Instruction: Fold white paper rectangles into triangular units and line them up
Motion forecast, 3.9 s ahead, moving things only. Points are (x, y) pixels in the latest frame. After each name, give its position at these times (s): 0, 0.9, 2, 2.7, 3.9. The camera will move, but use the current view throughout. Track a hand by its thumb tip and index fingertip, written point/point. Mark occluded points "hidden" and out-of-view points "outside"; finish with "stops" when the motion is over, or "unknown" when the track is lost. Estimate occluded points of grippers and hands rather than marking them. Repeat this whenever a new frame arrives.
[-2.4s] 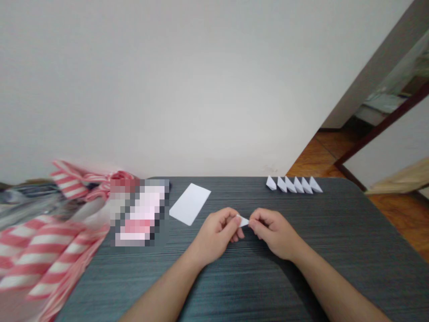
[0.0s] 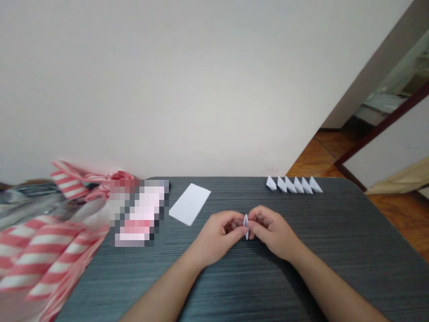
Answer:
left hand: (248, 230)/(250, 228) (245, 221)/(242, 214) (245, 223)/(246, 221) (245, 223)/(244, 232) (244, 224)/(242, 236)
right hand: (246, 223)/(249, 224) (250, 223)/(242, 223) (247, 227)/(253, 237) (246, 227)/(251, 239) (247, 227)/(249, 236)

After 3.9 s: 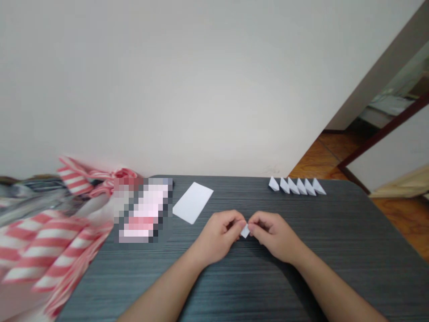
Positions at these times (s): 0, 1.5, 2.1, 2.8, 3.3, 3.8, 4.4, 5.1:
white folded paper piece: (245, 230) (248, 222) (248, 226) (246, 226) (247, 219) (248, 213) (249, 217) (250, 220)
left hand: (245, 223)/(244, 235) (247, 220)/(244, 233) (247, 222)/(245, 237) (245, 219)/(245, 231) (240, 213)/(242, 218) (237, 209)/(237, 214) (243, 215)/(245, 221) (245, 219)/(246, 227)
right hand: (249, 227)/(250, 235) (249, 226)/(252, 237) (251, 223)/(253, 233) (251, 222)/(254, 233) (253, 218)/(254, 222) (261, 213)/(258, 217) (259, 215)/(257, 219) (250, 224)/(251, 230)

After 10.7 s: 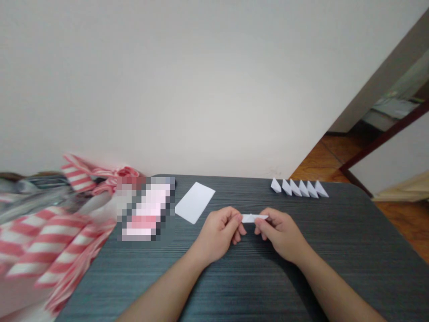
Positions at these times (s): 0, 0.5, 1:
left hand: (243, 215)/(243, 229) (248, 220)/(246, 223) (250, 224)/(249, 233)

